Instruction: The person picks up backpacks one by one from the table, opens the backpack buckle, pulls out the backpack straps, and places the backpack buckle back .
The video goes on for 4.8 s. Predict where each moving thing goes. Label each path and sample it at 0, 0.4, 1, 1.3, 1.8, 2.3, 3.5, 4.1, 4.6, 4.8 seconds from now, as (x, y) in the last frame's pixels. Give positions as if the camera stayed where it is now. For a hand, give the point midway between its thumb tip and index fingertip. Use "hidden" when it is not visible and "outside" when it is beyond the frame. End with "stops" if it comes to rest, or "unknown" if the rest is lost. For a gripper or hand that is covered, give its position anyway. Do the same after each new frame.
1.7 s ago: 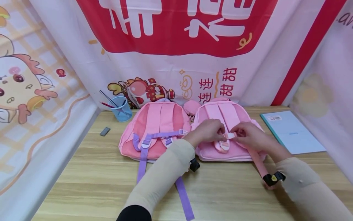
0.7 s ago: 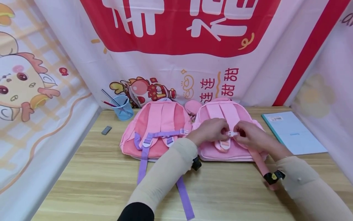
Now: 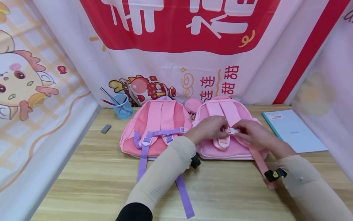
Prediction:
left hand: (224, 133) (224, 133) (224, 132) (223, 130) (224, 126) (224, 122) stops
right hand: (229, 133) (231, 129) (239, 130) (238, 130) (229, 131) (226, 130) (231, 119) (230, 119) (228, 117) (225, 118)

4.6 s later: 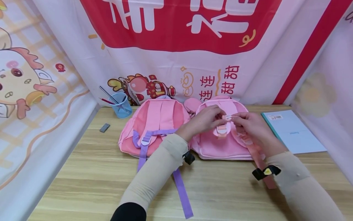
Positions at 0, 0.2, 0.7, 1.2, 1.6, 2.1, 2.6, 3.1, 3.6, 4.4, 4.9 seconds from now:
left hand: (223, 119) (223, 120) (223, 119) (223, 120) (224, 120) (225, 122) (223, 124) (224, 129) (225, 120) stops

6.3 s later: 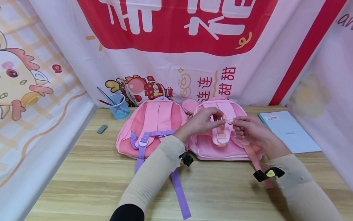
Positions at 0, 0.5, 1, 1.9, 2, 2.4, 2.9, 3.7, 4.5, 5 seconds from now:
left hand: (222, 121) (223, 122) (222, 124) (221, 127) (222, 127) (222, 126) (225, 116) stops

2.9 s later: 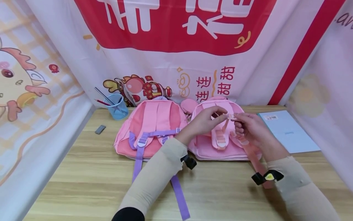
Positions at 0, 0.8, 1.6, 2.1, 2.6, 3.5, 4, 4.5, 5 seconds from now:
left hand: (224, 116) (227, 117) (226, 118) (225, 118) (225, 118) (227, 119) (227, 120) (226, 122) (225, 125)

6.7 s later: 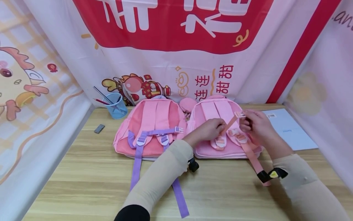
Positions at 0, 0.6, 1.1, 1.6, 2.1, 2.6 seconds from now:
left hand: (222, 128) (221, 130) (221, 130) (221, 136) stops
right hand: (238, 112) (238, 113) (240, 111) (250, 116) (257, 123) (257, 130)

